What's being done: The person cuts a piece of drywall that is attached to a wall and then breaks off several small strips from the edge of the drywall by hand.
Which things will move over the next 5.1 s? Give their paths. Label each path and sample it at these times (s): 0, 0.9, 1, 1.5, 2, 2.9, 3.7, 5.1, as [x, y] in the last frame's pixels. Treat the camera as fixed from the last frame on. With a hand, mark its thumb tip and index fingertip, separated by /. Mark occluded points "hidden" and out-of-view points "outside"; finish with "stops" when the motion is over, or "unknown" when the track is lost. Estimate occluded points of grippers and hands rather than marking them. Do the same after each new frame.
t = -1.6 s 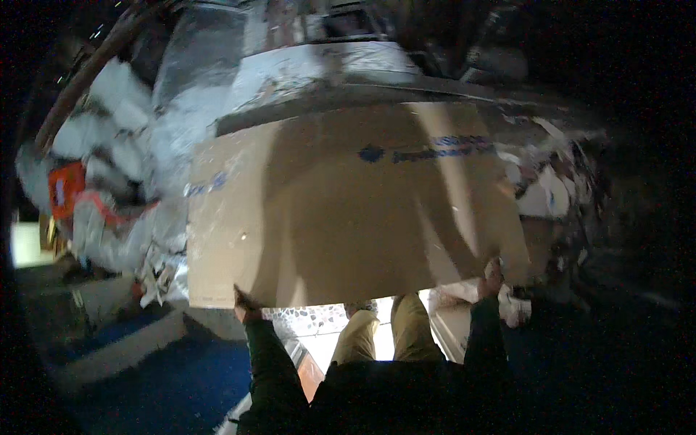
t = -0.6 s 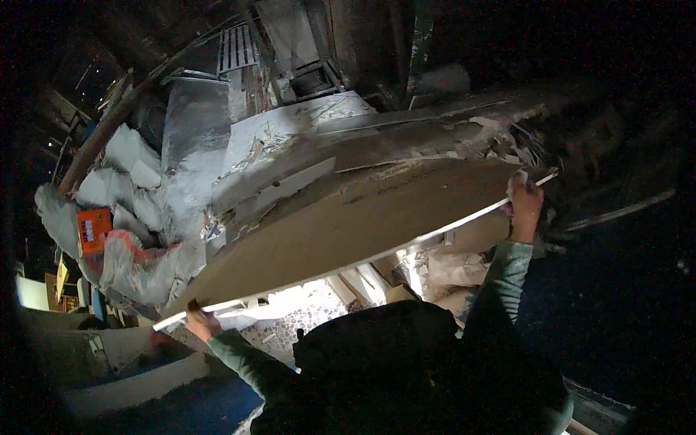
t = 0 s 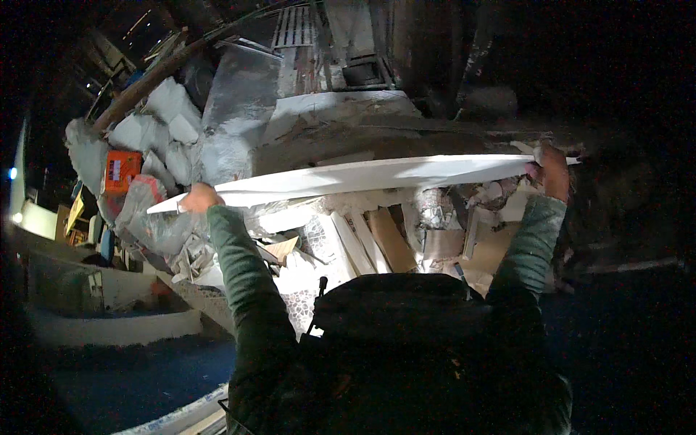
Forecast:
large drywall sheet: [364, 174] [382, 161] [374, 165] [380, 166] [325, 160] [307, 159] [396, 140] [417, 197]
utility knife with white-wrapped handle: [538, 156] [539, 138] [519, 140] [363, 120] [369, 118] [423, 100] [550, 97] [480, 156]
left hand: [196, 186]/[191, 194] [166, 171]/[159, 175] [169, 166]/[161, 171] [185, 159]/[177, 164] [170, 194]/[167, 201] [179, 189]/[179, 182] [187, 176]/[196, 171] [322, 184]/[320, 192]
right hand: [541, 141]/[536, 148] [541, 133]/[534, 135] [512, 136]/[515, 134] [351, 127]/[374, 119] [355, 120]/[378, 119] [410, 100]/[416, 101] [547, 87]/[545, 90] [476, 154]/[477, 157]

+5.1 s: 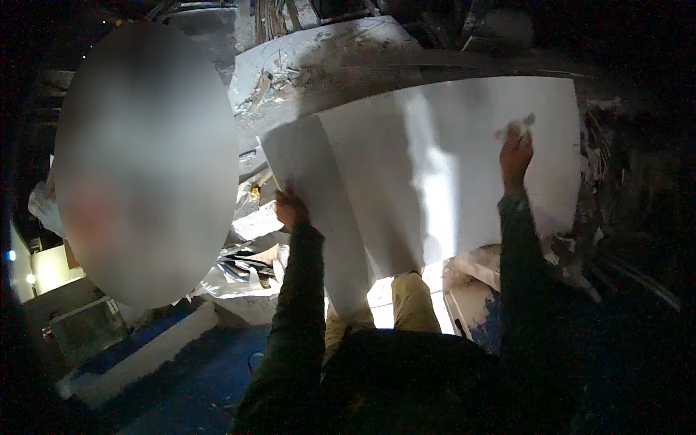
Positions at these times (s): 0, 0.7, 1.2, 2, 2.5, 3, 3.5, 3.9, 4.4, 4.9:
large drywall sheet: [424, 179] [396, 176] [390, 182] [396, 180] [417, 177] [405, 177] [405, 169] [407, 170] [406, 181] [402, 193]
utility knife with white-wrapped handle: [518, 128] [406, 181] [360, 193] [366, 185] [366, 176] [336, 162] [311, 128] [309, 124] [321, 171] [353, 264]
left hand: [288, 183]/[290, 191] [308, 205]/[302, 197] [301, 202]/[294, 193] [314, 215]/[312, 202] [333, 203]/[320, 186] [308, 211]/[304, 200] [312, 212]/[309, 197] [314, 212]/[311, 194] [315, 210]/[315, 197] [314, 206]/[313, 195]
right hand: [512, 127]/[511, 128] [410, 182]/[399, 182] [344, 199]/[353, 190] [362, 186]/[360, 186] [356, 184]/[360, 183] [332, 166]/[334, 166] [310, 133]/[312, 129] [307, 131]/[310, 127] [326, 183]/[329, 183] [355, 274]/[358, 271]

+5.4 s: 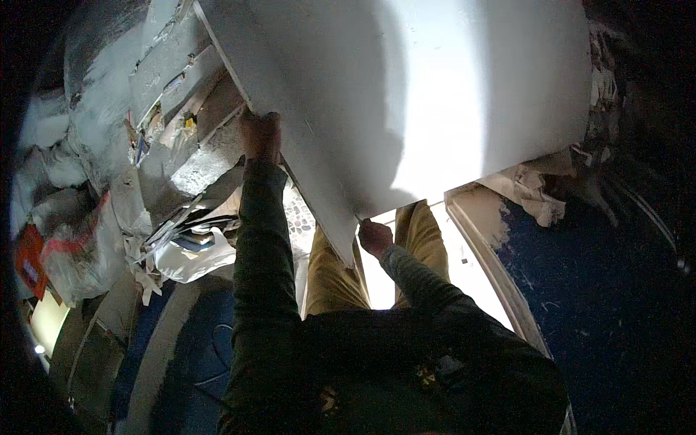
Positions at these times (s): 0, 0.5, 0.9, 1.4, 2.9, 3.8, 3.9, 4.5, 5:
large drywall sheet: [424, 87] [436, 107] [646, 202] stops
utility knife with white-wrapped handle: [360, 222] [382, 228] [370, 207] [382, 232] [621, 202] [606, 201] [604, 200] [579, 208] hidden
narrow drywall strip: hidden [293, 129] [316, 146] [290, 118] [634, 65] [628, 116] [626, 115] [610, 154] [627, 185]
left hand: [274, 115]/[265, 100] [279, 116]/[263, 98] [293, 109]/[281, 95] [277, 100]/[266, 84] [627, 68]/[564, 14] [651, 108]/[626, 59] [647, 110]/[622, 60] [608, 153]/[594, 132] [345, 140]/[332, 129]
right hand: [362, 233]/[366, 231] [380, 240]/[385, 238] [371, 217]/[372, 213] [389, 236]/[389, 240] [623, 227]/[608, 189] [607, 207]/[599, 199] [605, 205]/[596, 198] [580, 204]/[577, 200] [606, 212]/[603, 213]

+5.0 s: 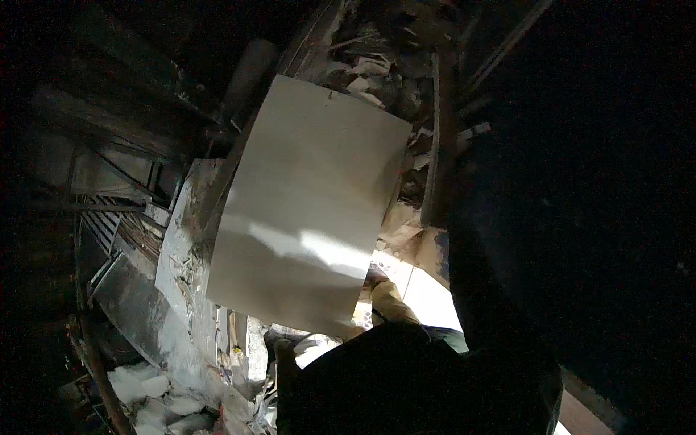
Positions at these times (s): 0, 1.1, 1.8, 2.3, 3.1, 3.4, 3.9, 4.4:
large drywall sheet: [307, 201] [307, 201] [307, 201] [307, 201] [268, 306] [269, 301] [279, 287] [278, 279]
utility knife with white-wrapped handle: hidden hidden hidden hidden [289, 340] [266, 340] [258, 328] [255, 314]
narrow drywall strip: [440, 141] [429, 234] [417, 216] [414, 215] [403, 203] stops
left hand: [289, 344]/[285, 341] [297, 422]/[292, 416] [302, 415]/[301, 411] [300, 399]/[291, 405] [288, 378]/[285, 376] [287, 373]/[288, 372] [300, 374]/[300, 374] [302, 364]/[290, 359]
right hand: [461, 179]/[467, 175] [450, 256]/[456, 251] [432, 231]/[437, 227] [426, 234]/[429, 230] [287, 344]/[289, 340] [262, 342]/[268, 343] [258, 336]/[257, 328] [256, 323]/[253, 315]

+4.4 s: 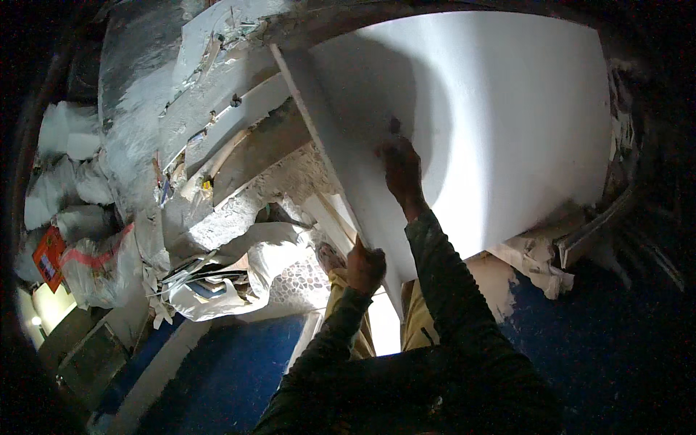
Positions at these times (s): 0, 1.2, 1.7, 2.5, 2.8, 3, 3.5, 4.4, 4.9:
large drywall sheet: [468, 136] [491, 122] [487, 130] [480, 155] [473, 179] [470, 187] [510, 167] stops
utility knife with white-wrapped handle: [394, 135] [349, 49] [369, 109] [398, 181] [407, 216] [423, 274] [464, 331] [434, 404] [517, 380]
narrow drywall strip: hidden hidden hidden hidden hidden hidden [347, 190] [356, 196] [548, 213]
left hand: [373, 252]/[361, 230] [394, 237]/[386, 214] [395, 242]/[391, 223] [391, 231]/[388, 211] [391, 231]/[390, 216] [390, 234]/[387, 219] [353, 227]/[347, 216] [384, 299]/[413, 277] [571, 352]/[567, 298]
right hand: [381, 146]/[384, 133] [348, 64]/[353, 62] [375, 128]/[377, 124] [403, 193]/[407, 190] [413, 228]/[415, 224] [425, 281]/[429, 282] [461, 336]/[463, 336] [416, 427]/[418, 386] [503, 389]/[507, 374]

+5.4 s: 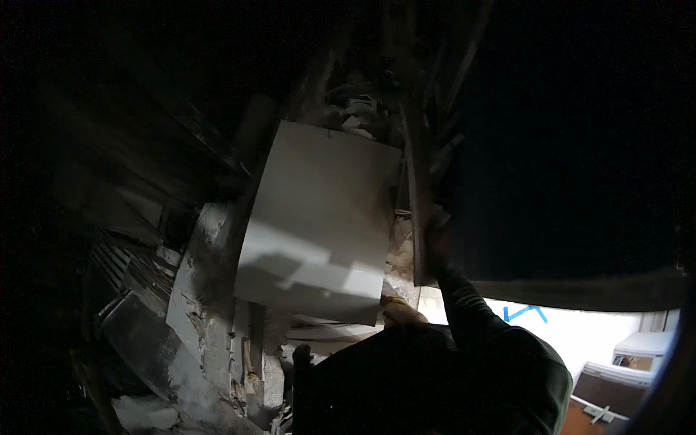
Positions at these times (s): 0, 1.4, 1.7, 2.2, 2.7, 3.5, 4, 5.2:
large drywall sheet: [319, 217] [317, 238] [314, 241] [314, 246] [313, 243] [321, 227] [312, 235] [315, 225]
utility knife with white-wrapped handle: [437, 214] [389, 263] [324, 267] [296, 275] [285, 263] [297, 243] [279, 260] [262, 267]
narrow drywall strip: [419, 196] [396, 167] stops
left hand: [304, 328]/[301, 325] [326, 309]/[323, 315] [325, 302]/[325, 302] [323, 305]/[326, 310] [326, 302]/[324, 304] [332, 288]/[328, 292] [325, 304]/[321, 306] [329, 294]/[316, 291]
right hand: [434, 217]/[448, 210] [391, 273]/[390, 269] [322, 272]/[327, 275] [292, 283]/[294, 278] [289, 261]/[287, 259] [296, 244]/[297, 251] [280, 264]/[281, 260] [267, 269]/[267, 266]

